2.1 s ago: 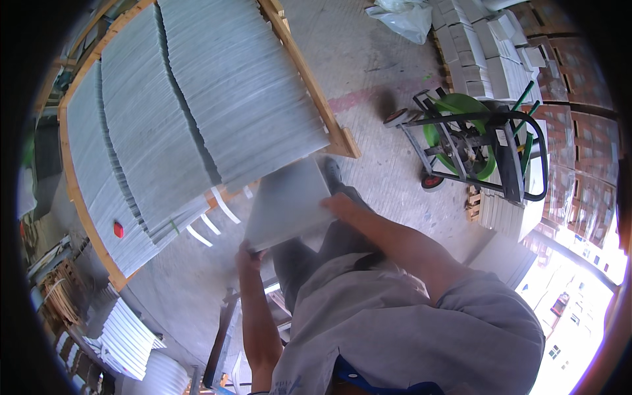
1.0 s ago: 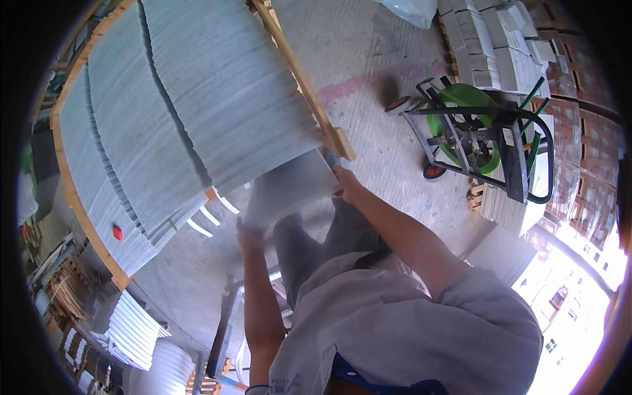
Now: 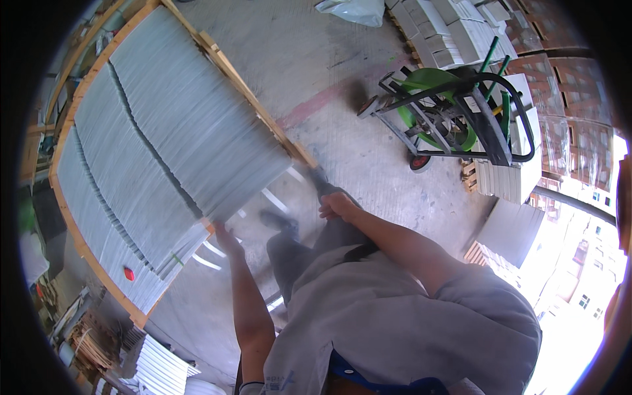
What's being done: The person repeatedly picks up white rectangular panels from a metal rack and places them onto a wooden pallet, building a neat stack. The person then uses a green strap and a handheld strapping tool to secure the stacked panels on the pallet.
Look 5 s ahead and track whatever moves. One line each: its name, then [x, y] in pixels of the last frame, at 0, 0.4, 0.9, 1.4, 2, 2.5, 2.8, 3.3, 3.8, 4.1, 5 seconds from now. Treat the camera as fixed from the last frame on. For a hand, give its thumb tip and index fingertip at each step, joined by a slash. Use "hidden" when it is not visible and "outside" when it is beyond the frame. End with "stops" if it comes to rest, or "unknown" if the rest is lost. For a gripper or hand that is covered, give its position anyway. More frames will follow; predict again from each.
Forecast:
white marble panel: [255, 192] [255, 192] [255, 192] [255, 192] [279, 177] [281, 177] [288, 172] [263, 179] stops
left hand: [217, 224]/[215, 219] [218, 222]/[218, 216] [255, 238]/[262, 233] [264, 216]/[266, 213] [255, 189]/[256, 186] [258, 188]/[260, 186] [258, 186]/[261, 185] [273, 199]/[279, 193] [316, 268]/[319, 263] [375, 258]/[375, 254] [429, 255]/[427, 250]
right hand: [324, 197]/[322, 204] [325, 191]/[324, 199] [270, 191]/[271, 189] [198, 143]/[190, 132] [200, 156]/[184, 158] [211, 162]/[184, 159] [210, 160]/[186, 155] [201, 140]/[192, 128] [202, 136]/[193, 123] [199, 140]/[192, 123] [388, 151]/[392, 149]

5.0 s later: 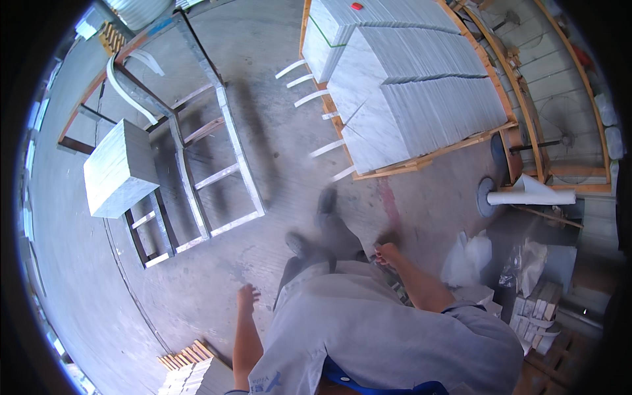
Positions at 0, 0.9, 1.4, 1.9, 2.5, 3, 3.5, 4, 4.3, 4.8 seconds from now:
white marble panel: hidden hidden hidden hidden hidden [121, 201] [121, 201] [120, 200] [122, 205] [131, 212]
left hand: [250, 285]/[252, 285] [268, 327]/[272, 325] [209, 335]/[215, 332] [165, 315]/[171, 314] [125, 283]/[129, 283] [102, 236]/[107, 237] [94, 213]/[98, 215] [97, 213]/[101, 217] [98, 219]/[102, 221] [105, 230]/[109, 231]
right hand: [375, 249]/[376, 253] [291, 199]/[294, 199] [254, 243]/[259, 245] [203, 234]/[208, 237] [153, 218]/[156, 220] [142, 203]/[147, 207] [134, 174]/[146, 169] [134, 175]/[146, 171] [134, 183]/[147, 186] [138, 201]/[143, 202]

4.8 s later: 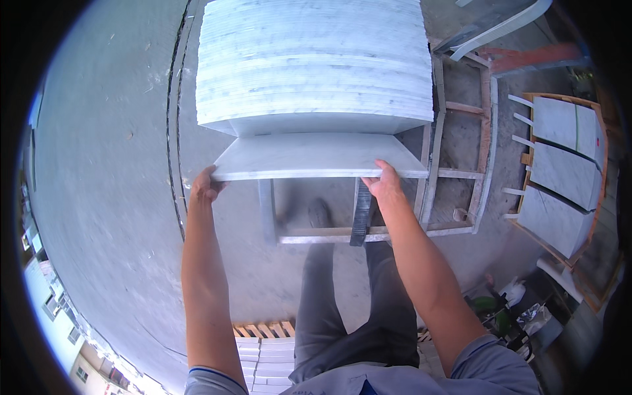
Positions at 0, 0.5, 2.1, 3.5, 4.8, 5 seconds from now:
white marble panel: [318, 156] [342, 211] [482, 296] [547, 213] [554, 140] [561, 148]
left hand: [214, 165]/[221, 168] [242, 233]/[248, 230] [493, 259]/[484, 258] [563, 166]/[558, 166] [566, 108]/[560, 102] [578, 125]/[571, 123]
right hand: [377, 160]/[376, 160] [401, 220]/[399, 216] [479, 325]/[477, 323] [541, 253]/[538, 251] [557, 159]/[552, 157] [568, 142]/[563, 140]

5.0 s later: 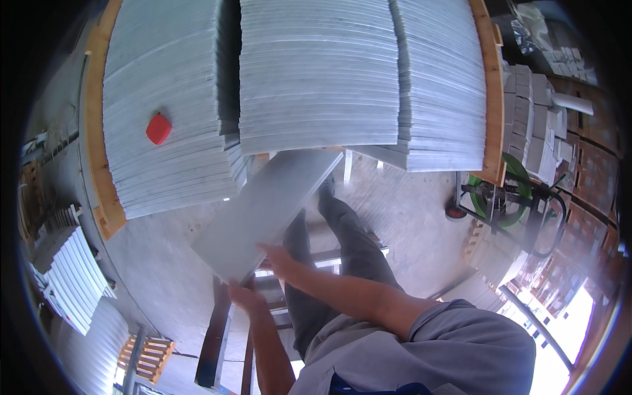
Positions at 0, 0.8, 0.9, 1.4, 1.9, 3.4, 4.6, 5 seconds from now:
white marble panel: [267, 210] [312, 202] [319, 202] [323, 200] [314, 198] [309, 189] [310, 147] [310, 147]
left hand: [230, 278]/[232, 270] [224, 229]/[248, 230] [239, 218]/[260, 223] [272, 219]/[274, 222] [269, 221]/[274, 221] [264, 205]/[269, 206] [260, 252]/[262, 250] [244, 262]/[246, 257]
right hand: [260, 246]/[261, 242] [350, 224]/[350, 229] [355, 221]/[354, 229] [368, 216]/[369, 223] [363, 205]/[370, 213] [359, 193]/[366, 200] [394, 215]/[390, 219] [398, 230]/[396, 232]

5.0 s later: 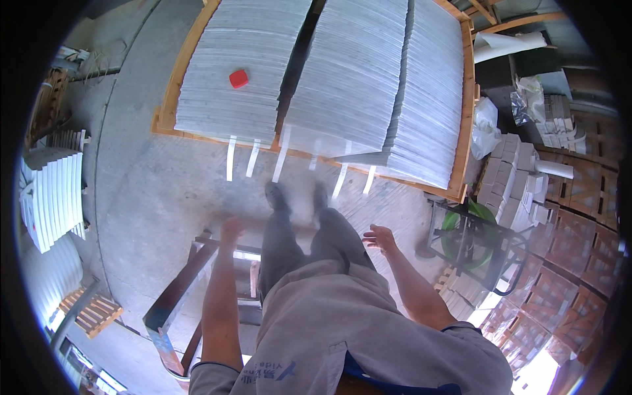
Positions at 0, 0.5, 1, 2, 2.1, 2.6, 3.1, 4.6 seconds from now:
left hand: [237, 221]/[238, 219] [279, 264]/[279, 262] [340, 299]/[339, 296] [413, 325]/[412, 322] [419, 324]/[417, 320] [413, 331]/[412, 326] [399, 351]/[399, 346] [289, 384]/[290, 380]
right hand: [372, 225]/[369, 229] [396, 207]/[394, 210] [410, 212]/[409, 212] [412, 255]/[412, 251] [403, 261]/[403, 256] [372, 299]/[374, 293] [335, 346]/[336, 340] [278, 353]/[280, 346]

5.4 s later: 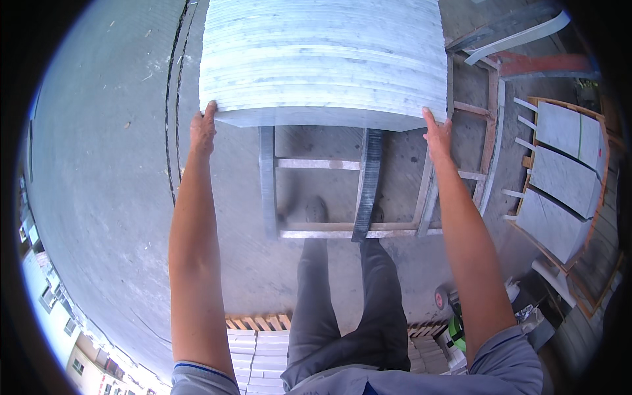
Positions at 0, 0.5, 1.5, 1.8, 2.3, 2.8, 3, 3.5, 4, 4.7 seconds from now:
white marble panel: [322, 117] [329, 121] [324, 150] [333, 187] [353, 274] [390, 292] [409, 292] [460, 295] [500, 275] [535, 237]
left hand: [214, 102]/[211, 112] [213, 107]/[208, 123] [217, 162]/[224, 162] [230, 212]/[236, 209] [266, 267]/[269, 265] [338, 279]/[332, 274] [391, 288]/[382, 281] [478, 267]/[468, 264] [530, 242]/[523, 239] [568, 206]/[562, 204]
right hand: [426, 111]/[440, 117] [426, 120]/[439, 132] [381, 162]/[380, 159] [390, 200]/[387, 197] [408, 306]/[406, 301] [411, 327]/[414, 322] [416, 324]/[420, 320] [467, 327]/[465, 325] [496, 312]/[495, 308] [529, 272]/[527, 270]

